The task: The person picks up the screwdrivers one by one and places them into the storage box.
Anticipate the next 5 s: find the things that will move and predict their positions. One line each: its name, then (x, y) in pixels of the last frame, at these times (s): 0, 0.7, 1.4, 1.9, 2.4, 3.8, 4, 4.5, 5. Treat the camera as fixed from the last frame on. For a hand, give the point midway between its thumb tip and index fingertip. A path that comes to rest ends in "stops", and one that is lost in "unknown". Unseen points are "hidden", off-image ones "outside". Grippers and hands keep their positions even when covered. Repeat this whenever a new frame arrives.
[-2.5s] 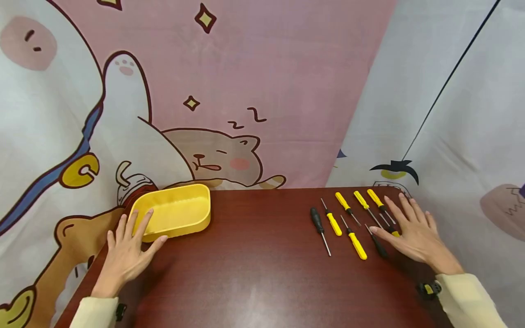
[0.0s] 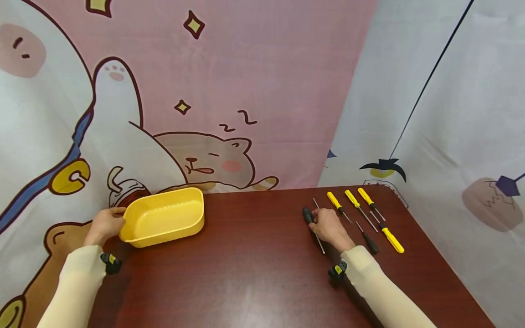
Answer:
yellow plastic storage box: (163, 217) (166, 218) (180, 219) (190, 221) (202, 222) (218, 222) (222, 221) (231, 221) (239, 222)
left hand: (127, 217) (131, 218) (146, 217) (155, 218) (168, 218) (185, 217) (189, 217) (197, 215) (205, 215)

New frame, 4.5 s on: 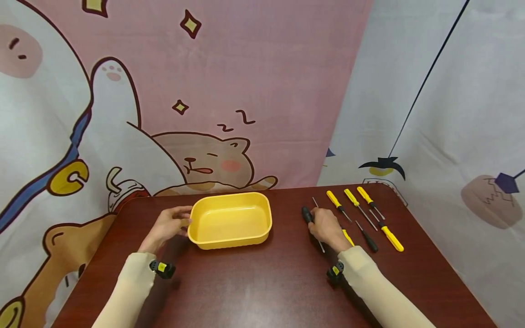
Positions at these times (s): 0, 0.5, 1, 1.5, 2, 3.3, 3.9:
yellow plastic storage box: (231, 220) (238, 221) (246, 222) (252, 223) (255, 223) stops
left hand: (196, 215) (204, 215) (212, 216) (217, 216) (221, 216) stops

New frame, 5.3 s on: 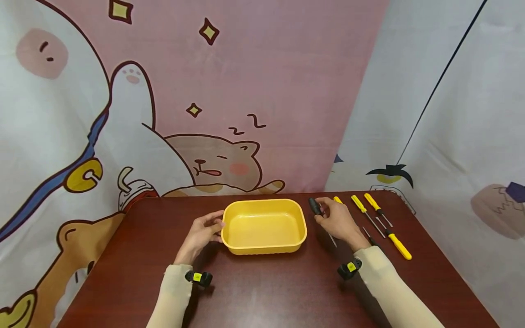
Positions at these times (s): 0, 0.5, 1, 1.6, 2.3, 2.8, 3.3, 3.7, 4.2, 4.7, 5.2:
black-handled screwdriver: (320, 216) (313, 212) (305, 207) (287, 211) (270, 219) (259, 225) (252, 230) (249, 236) (248, 239) (245, 243) (245, 243)
right hand: (322, 209) (314, 207) (303, 204) (284, 210) (269, 220) (258, 228) (251, 233) (250, 239) (249, 243) (246, 246) (245, 248)

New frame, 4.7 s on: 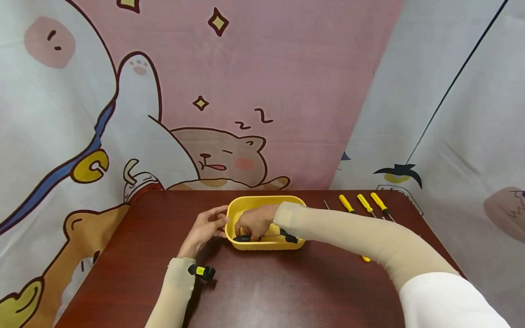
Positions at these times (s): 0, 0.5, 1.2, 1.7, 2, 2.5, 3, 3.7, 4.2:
right hand: (250, 242) (249, 244) (250, 242) (251, 237) (251, 234) (256, 223) (271, 216) (294, 210) (315, 210)

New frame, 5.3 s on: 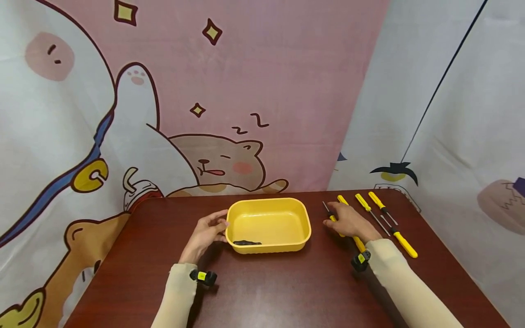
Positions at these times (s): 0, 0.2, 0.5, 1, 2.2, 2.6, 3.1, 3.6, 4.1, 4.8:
yellow-handled screwdriver: (332, 218) (332, 218) (332, 218) (331, 218) (329, 219) (328, 216) (327, 215) (324, 212) (321, 210) (314, 208)
right hand: (332, 212) (333, 214) (335, 215) (335, 218) (333, 218) (332, 215) (331, 212) (329, 209) (325, 208) (318, 206)

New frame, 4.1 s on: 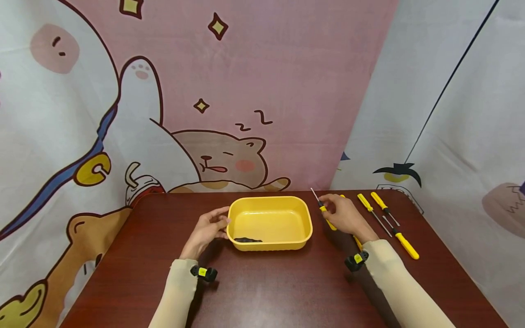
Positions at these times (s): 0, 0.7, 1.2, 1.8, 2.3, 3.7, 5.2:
yellow-handled screwdriver: (323, 210) (316, 207) (311, 206) (304, 204) (297, 204) (275, 218) (266, 225)
right hand: (327, 207) (320, 205) (314, 204) (306, 204) (300, 205) (276, 219) (268, 227)

